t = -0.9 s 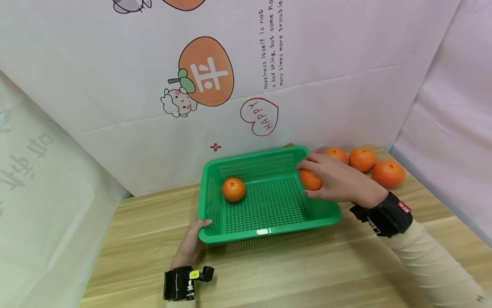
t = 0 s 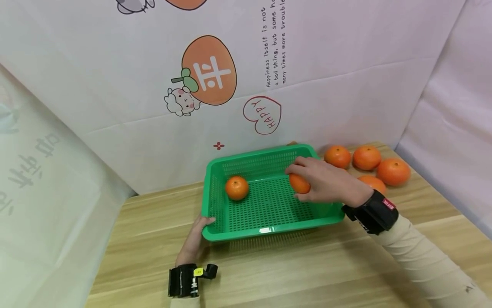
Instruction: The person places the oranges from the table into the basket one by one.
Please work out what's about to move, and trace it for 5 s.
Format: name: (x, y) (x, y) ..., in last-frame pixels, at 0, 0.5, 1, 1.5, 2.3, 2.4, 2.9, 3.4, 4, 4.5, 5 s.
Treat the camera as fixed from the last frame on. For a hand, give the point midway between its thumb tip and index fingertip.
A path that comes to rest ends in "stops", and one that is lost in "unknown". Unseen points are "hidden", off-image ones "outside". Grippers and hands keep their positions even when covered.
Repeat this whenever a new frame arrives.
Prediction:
orange: (301, 182) (294, 182) (283, 184) (272, 192) (254, 204) (251, 206) (241, 211) (238, 216) (235, 219) stops
right hand: (296, 187) (289, 187) (280, 189) (271, 197) (254, 210) (252, 211) (241, 220) (239, 223) (236, 226) (234, 225) (230, 222)

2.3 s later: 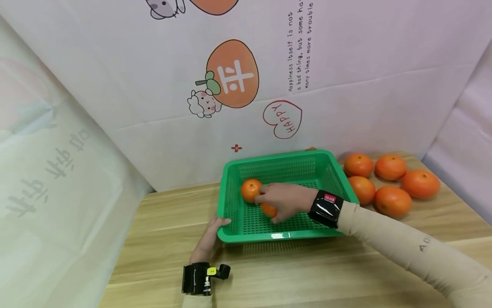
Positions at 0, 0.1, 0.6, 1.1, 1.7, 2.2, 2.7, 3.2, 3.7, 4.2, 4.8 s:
orange: (270, 208) (267, 209) (257, 214) (253, 219) (250, 221) (249, 221) (249, 219) (254, 217) stops
right hand: (270, 214) (268, 215) (257, 223) (254, 226) (251, 228) (249, 227) (246, 224) (249, 217) (271, 207) (285, 205) (317, 193)

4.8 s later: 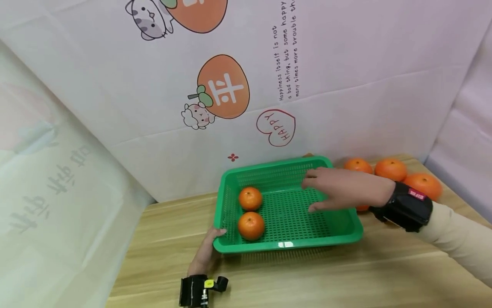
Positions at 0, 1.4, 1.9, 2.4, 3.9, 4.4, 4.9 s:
orange: (388, 206) (388, 206) (388, 206) (386, 211) hidden (385, 205) (375, 195)
right hand: (311, 200) (378, 207) (368, 203) (378, 212) unknown

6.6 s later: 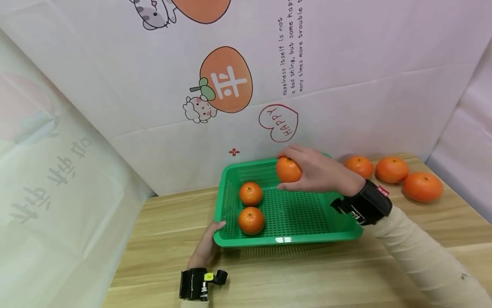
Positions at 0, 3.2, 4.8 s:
orange: (289, 169) (271, 190) (276, 191)
right hand: (282, 174) (269, 194) (272, 189)

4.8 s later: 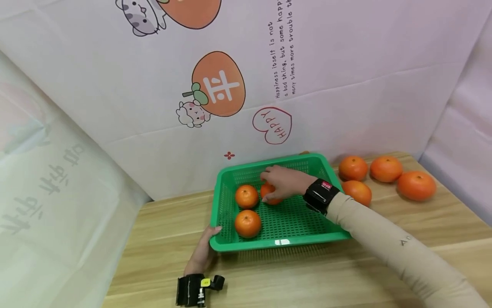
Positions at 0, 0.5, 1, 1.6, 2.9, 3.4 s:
right hand: (267, 192) (285, 189) (308, 179) (345, 179) (397, 169) (408, 173)

